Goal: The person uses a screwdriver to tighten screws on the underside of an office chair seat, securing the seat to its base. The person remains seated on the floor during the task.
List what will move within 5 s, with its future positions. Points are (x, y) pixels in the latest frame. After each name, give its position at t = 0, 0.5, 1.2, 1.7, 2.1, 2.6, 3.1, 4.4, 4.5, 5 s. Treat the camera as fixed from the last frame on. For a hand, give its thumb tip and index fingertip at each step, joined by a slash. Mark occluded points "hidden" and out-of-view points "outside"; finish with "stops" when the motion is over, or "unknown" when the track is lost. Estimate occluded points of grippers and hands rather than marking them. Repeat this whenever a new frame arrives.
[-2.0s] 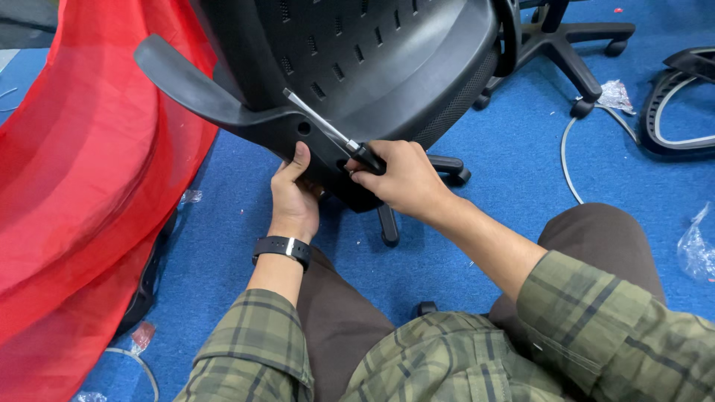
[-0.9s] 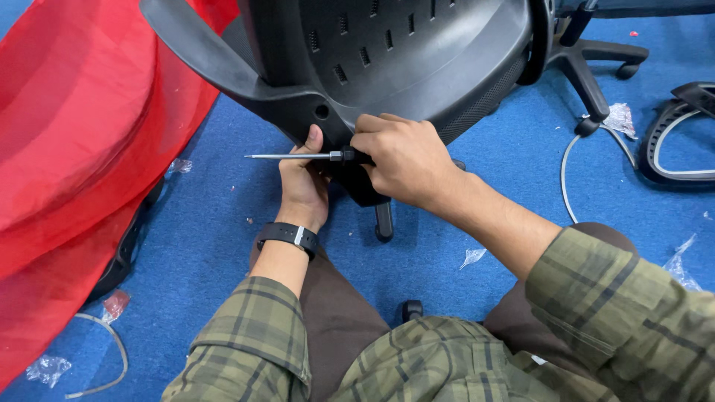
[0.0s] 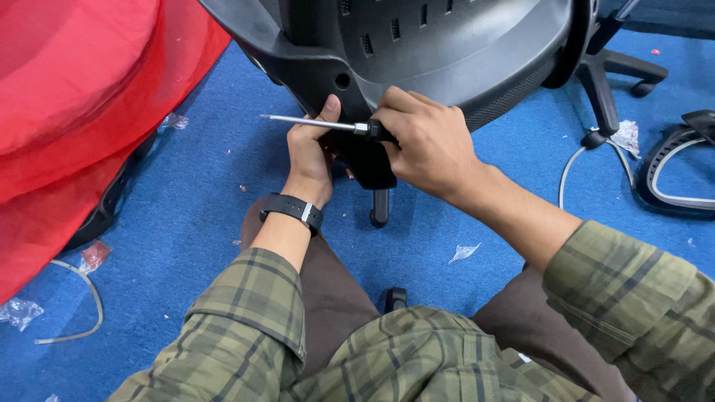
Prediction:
black-handled screwdriver: (361, 128) (361, 138) (367, 122) (372, 118) (369, 120) (397, 148) (424, 173) (416, 179) (417, 179) (417, 187)
black office chair with armrests: (404, 56) (407, 54) (415, 58) (417, 59) (417, 61) (418, 64) (412, 69) stops
left hand: (333, 97)/(340, 117) (340, 102)/(350, 110) (360, 127)/(353, 121) (366, 126)/(359, 117) (366, 128)/(361, 116) (369, 125)/(357, 115) (363, 117)/(353, 105) (360, 111)/(351, 99) stops
right hand: (382, 136)/(383, 129) (383, 142)/(378, 135) (382, 134)/(397, 108) (382, 136)/(402, 116) (382, 138)/(396, 122) (402, 172)/(423, 150) (429, 193)/(441, 180) (426, 205)/(434, 188) (423, 202)/(431, 191) (424, 206)/(427, 217)

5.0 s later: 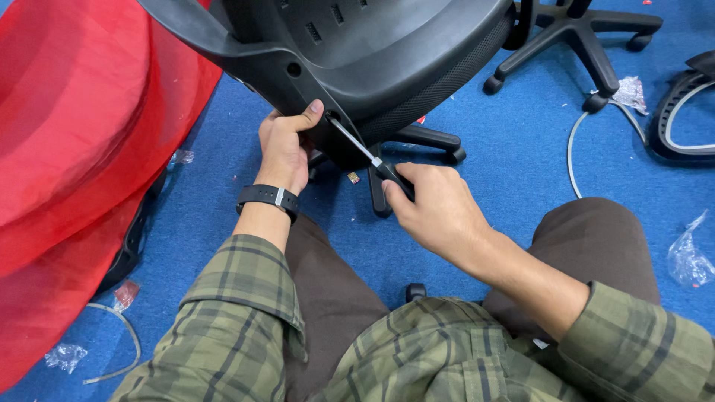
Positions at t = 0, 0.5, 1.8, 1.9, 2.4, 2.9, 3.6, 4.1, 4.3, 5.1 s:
black-handled screwdriver: (380, 165) (379, 165) (374, 176) (373, 177) (366, 172) (376, 171) (375, 169) (361, 177) (375, 169) (372, 170)
black office chair with armrests: (360, 51) (360, 53) (358, 57) (358, 56) (355, 58) (355, 63) (351, 49) (349, 48) (347, 47) (343, 44)
left hand: (319, 104)/(312, 96) (320, 103)/(313, 94) (317, 105)/(309, 98) (316, 104)/(309, 99) (313, 103)/(306, 94) (316, 109)/(308, 99) (315, 112)/(304, 101) (312, 114)/(304, 105) (309, 114)/(302, 104) (310, 117)/(303, 110)
right hand: (388, 182)/(396, 193) (386, 183)/(398, 191) (386, 182)/(374, 197) (382, 180)/(370, 198) (375, 169)/(365, 196) (374, 189)/(386, 202) (372, 187)/(384, 196) (350, 198)/(361, 199) (369, 192)/(385, 197) (368, 186)/(381, 200)

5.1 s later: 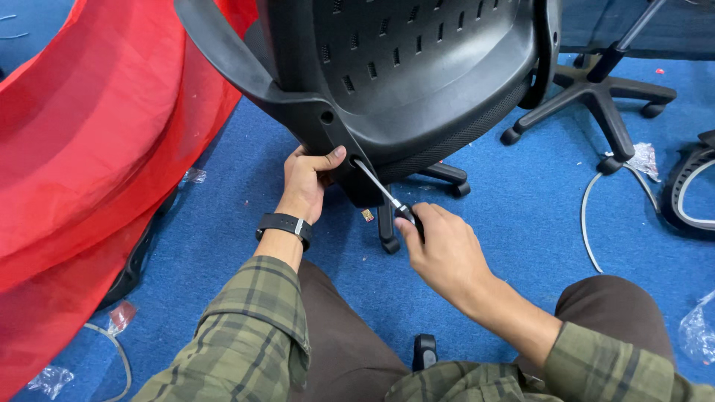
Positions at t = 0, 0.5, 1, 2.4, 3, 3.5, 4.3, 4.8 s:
black-handled screwdriver: (401, 209) (399, 217) (392, 221) (401, 210) (402, 213) (396, 211) (399, 214) (411, 204)
left hand: (342, 149)/(335, 140) (345, 154)/(337, 142) (345, 153)/(336, 137) (348, 157)/(332, 137) (345, 157)/(336, 145) (330, 140)/(325, 128) stops
right hand: (396, 224)/(406, 239) (398, 230)/(408, 235) (401, 211)/(393, 241) (405, 223)/(416, 224) (397, 233)/(401, 224) (398, 218)/(397, 236) (398, 213)/(407, 235) (416, 218)/(435, 217)

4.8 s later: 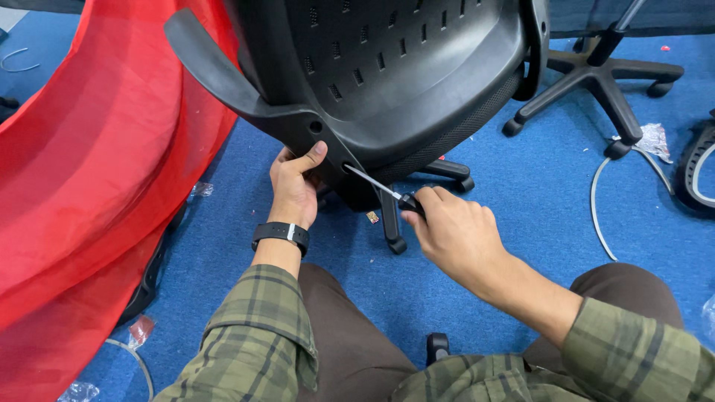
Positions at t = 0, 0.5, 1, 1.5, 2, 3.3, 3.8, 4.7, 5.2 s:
black-handled screwdriver: (403, 200) (398, 214) (395, 216) (409, 206) (400, 214) (401, 215) (408, 213) (401, 213) (401, 216)
right hand: (409, 214)/(428, 211) (399, 240)/(405, 228) (396, 211)/(401, 234) (411, 220)/(431, 215) (396, 231)/(409, 228) (412, 213)/(407, 236) (414, 225)/(421, 235) (404, 226)/(415, 239) (403, 236)/(415, 234)

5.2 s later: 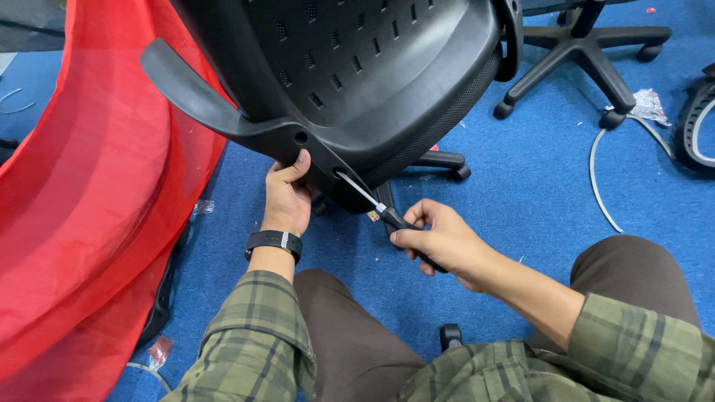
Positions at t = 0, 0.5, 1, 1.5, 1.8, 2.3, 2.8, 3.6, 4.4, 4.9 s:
black office chair with armrests: (352, 95) (349, 94) (350, 94) (350, 94) (353, 96) (349, 93) (347, 92) (347, 92) (355, 82) (355, 79)
left hand: (303, 151)/(304, 144) (302, 150)/(304, 145) (305, 151)/(308, 146) (306, 152)/(305, 145) (309, 152)/(309, 147) (310, 152)/(310, 147) (311, 150)/(310, 143) (309, 151)/(309, 145) (291, 128)/(259, 82) (284, 122)/(270, 96)
right hand: (392, 235)/(404, 231) (392, 201)/(389, 229) (401, 217)/(419, 214) (394, 202)/(397, 232) (397, 221)/(413, 223) (395, 202)/(403, 224) (390, 199)/(397, 229) (401, 190)/(396, 217) (404, 217)/(418, 238) (395, 213)/(407, 228)

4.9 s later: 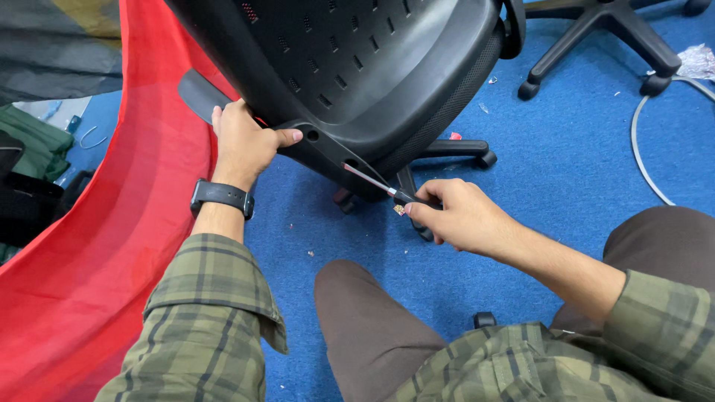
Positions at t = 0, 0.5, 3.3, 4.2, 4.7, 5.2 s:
black-handled screwdriver: (401, 198) (415, 207) (479, 180) (461, 195) (468, 190) (473, 185)
black office chair with armrests: (357, 89) (344, 88) hidden hidden hidden (364, 108)
left hand: (298, 137)/(283, 115) (272, 107)/(262, 99) unknown
right hand: (402, 208)/(417, 222) (423, 218)/(431, 231) (487, 191)/(493, 202) (466, 206)/(475, 218) (475, 201)/(483, 212) (481, 196)/(487, 207)

